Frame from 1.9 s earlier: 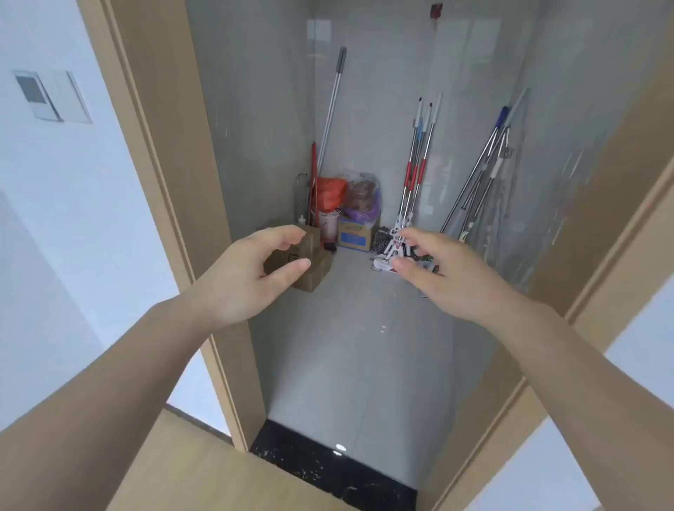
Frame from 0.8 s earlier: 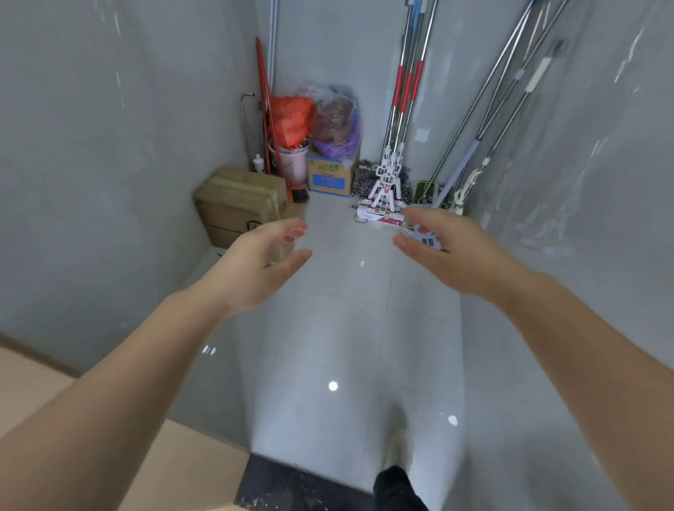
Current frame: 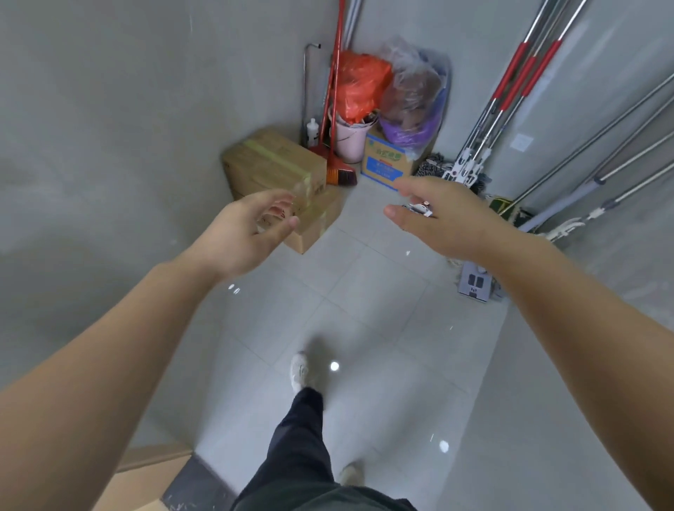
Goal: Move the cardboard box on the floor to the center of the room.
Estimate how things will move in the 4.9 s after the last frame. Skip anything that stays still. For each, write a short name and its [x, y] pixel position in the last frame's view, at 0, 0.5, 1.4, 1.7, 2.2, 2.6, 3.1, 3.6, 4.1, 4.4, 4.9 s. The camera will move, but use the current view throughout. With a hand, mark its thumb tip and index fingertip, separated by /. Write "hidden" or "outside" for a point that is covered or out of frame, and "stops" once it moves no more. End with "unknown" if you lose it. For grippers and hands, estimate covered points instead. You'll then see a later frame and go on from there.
brown cardboard box with yellow tape: [274, 171] [274, 171] [274, 171] [274, 171] [274, 171] [274, 171] [276, 177] [277, 180] [275, 199] [274, 239] [282, 311]
left hand: [294, 219]/[294, 199] [284, 101]/[284, 95] [306, 54]/[300, 52] [296, 64]/[288, 66] [264, 65]/[256, 71] [265, 122]/[257, 128] [283, 178]/[280, 197] [282, 177]/[281, 196] [284, 192]/[286, 211] [293, 231]/[301, 251] [310, 315]/[323, 336]
right hand: [387, 207]/[390, 186] [341, 101]/[348, 94] [340, 47]/[336, 48] [319, 45]/[310, 48] [286, 44]/[278, 46] [273, 99]/[267, 101] [262, 145]/[257, 135] [260, 145]/[257, 135] [255, 154]/[251, 145] [250, 190]/[241, 179] [258, 261]/[245, 248]

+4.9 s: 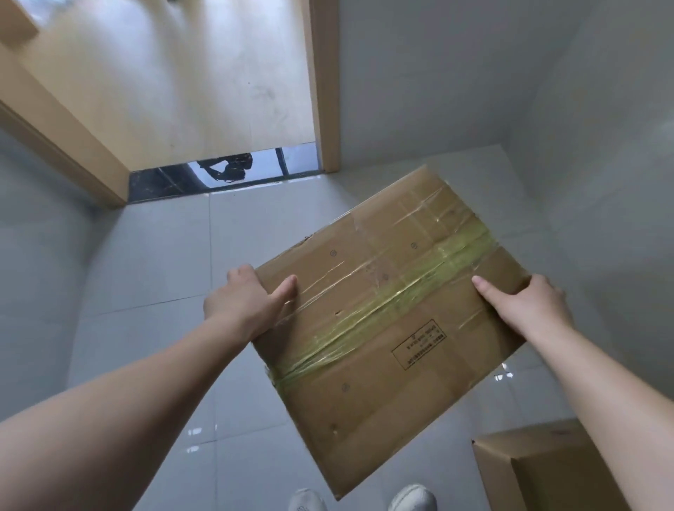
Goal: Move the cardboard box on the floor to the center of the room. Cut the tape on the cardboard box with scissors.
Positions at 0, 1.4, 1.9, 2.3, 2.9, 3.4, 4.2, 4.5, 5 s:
brown cardboard box with yellow tape: [388, 321] [328, 277] [310, 256] [310, 256] [310, 256] [310, 256] [310, 256] [310, 256] [292, 264]
black-handled scissors: [585, 388] [585, 388] [585, 388] [585, 388] [603, 388] [591, 364] [501, 343] [483, 319] [434, 344]
left hand: [293, 277]/[251, 280] [346, 266]/[342, 247] [401, 313]/[408, 300] [428, 314]/[422, 312] [503, 339]/[506, 333] [501, 334]/[503, 330] [417, 296]/[422, 296] [392, 304]/[412, 309] [385, 302]/[406, 303]
right hand: [475, 275]/[524, 284] [391, 305]/[404, 323] [425, 310]/[420, 317] [492, 322]/[488, 330] [576, 368]/[576, 367] [577, 371]/[586, 372] [497, 355]/[498, 351] [478, 328]/[487, 334] [431, 348]/[431, 329]

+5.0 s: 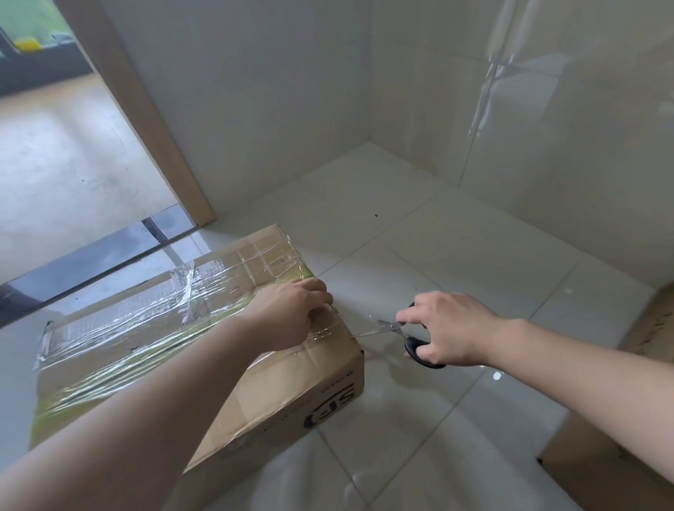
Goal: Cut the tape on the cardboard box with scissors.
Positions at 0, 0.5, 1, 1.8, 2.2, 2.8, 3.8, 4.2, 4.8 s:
brown cardboard box with yellow tape: [205, 358] [199, 358] [194, 362] [201, 368] [200, 373] [204, 377] [217, 380] [222, 382] [223, 386]
black-handled scissors: [401, 332] [388, 339] [379, 342] [355, 312] [339, 305] [338, 296] [336, 289] [336, 290] [333, 278]
left hand: [306, 309]/[337, 298] [310, 312]/[329, 306] [314, 314]/[324, 310] [273, 295]/[245, 264] [278, 292]/[253, 257] [278, 294]/[254, 259] [275, 273]/[244, 255] [281, 278]/[249, 256] [283, 279]/[251, 254]
right hand: [400, 339]/[388, 315] [389, 346]/[379, 322] [385, 346]/[391, 344] [353, 316]/[367, 315] [348, 305]/[352, 309] [344, 297]/[350, 299] [345, 296]/[353, 294] [346, 293]/[351, 293] [344, 285]/[350, 283]

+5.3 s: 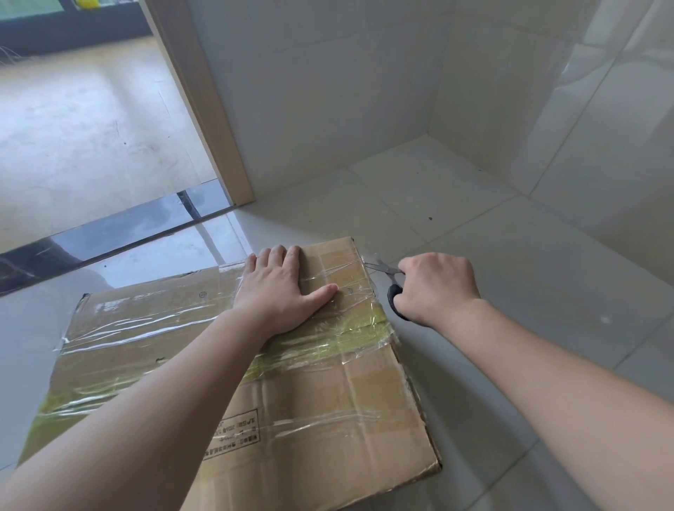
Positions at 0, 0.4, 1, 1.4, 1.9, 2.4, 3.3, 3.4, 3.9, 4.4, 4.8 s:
brown cardboard box with yellow tape: [240, 377] [241, 379] [246, 425] [255, 435] [259, 439] [258, 436] [255, 435] [256, 433] [257, 436] [255, 436] [263, 486]
black-handled scissors: [392, 275] [388, 271] [487, 313] [547, 427] [509, 417] [509, 411] [473, 402] [471, 404] [471, 403] [448, 400] [462, 394]
left hand: [335, 285]/[299, 250] [334, 285]/[300, 250] [389, 332]/[395, 286] [405, 357]/[429, 366] [413, 355]/[427, 366] [413, 350]/[426, 361] [409, 351]/[423, 364] [408, 350]/[423, 363] [395, 346]/[420, 337] [398, 341]/[398, 293] [499, 418]/[496, 395]
right hand: [399, 284]/[414, 284] [402, 272]/[404, 274] [490, 347]/[505, 317] [564, 469]/[543, 449] [523, 465]/[518, 435] [528, 451]/[522, 427] [484, 436]/[483, 425] [481, 437]/[478, 434] [483, 447]/[485, 432] [446, 425]/[476, 409] [467, 384]/[481, 394]

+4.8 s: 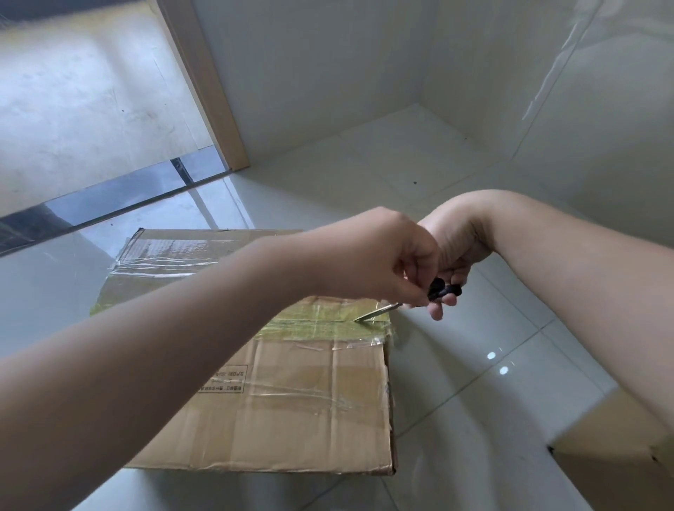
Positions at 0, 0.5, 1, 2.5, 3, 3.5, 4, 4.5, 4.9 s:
brown cardboard box with yellow tape: [247, 342] [247, 342] [247, 342] [242, 349] [236, 355] [231, 352] [224, 355] [230, 355] [230, 358]
black-handled scissors: [409, 300] [392, 302] [355, 295] [323, 308] [290, 314] [275, 313] [241, 318] [223, 312] [202, 311]
left hand: [423, 301]/[422, 285] [422, 293]/[410, 258] [335, 258]/[361, 259] [307, 305]/[300, 306] [280, 309]/[264, 309] [265, 308]/[251, 308] [232, 314]/[214, 314] [214, 309]/[198, 305] [188, 306]/[169, 305]
right hand: [414, 294]/[421, 298] [393, 295]/[409, 298] [387, 304]/[377, 293] [333, 344]/[326, 269] [333, 350]/[326, 269] [287, 337]/[305, 267] [286, 336]/[309, 267] [256, 335]/[284, 270] [257, 338]/[283, 272]

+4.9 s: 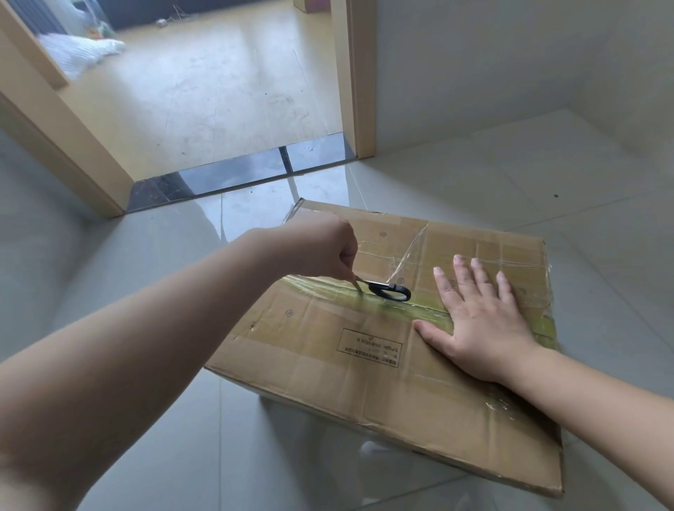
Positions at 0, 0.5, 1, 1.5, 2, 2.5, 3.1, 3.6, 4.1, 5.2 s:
brown cardboard box with yellow tape: [398, 332] [397, 329] [396, 323] [392, 321] [386, 314] [385, 314] [385, 317] [389, 325] stops
black-handled scissors: [364, 282] [336, 272] [335, 273] [297, 263] [291, 261] [270, 256] [246, 248] [292, 235] [404, 229] [448, 292]
left hand: [352, 276]/[338, 271] [327, 270]/[311, 264] [327, 268]/[309, 262] [290, 261]/[273, 254] [280, 257]/[263, 250] [262, 254]/[243, 249] [236, 247]/[220, 241] [281, 228]/[268, 227] [386, 214]/[382, 216] [371, 302]/[380, 210]
right hand: [418, 320]/[438, 262] [418, 320]/[438, 263] [366, 305]/[384, 252] [368, 307]/[384, 253] [344, 298]/[363, 247] [344, 299]/[363, 248] [344, 298]/[361, 247] [375, 274]/[374, 249] [420, 253]/[414, 231] [439, 313]/[437, 292]

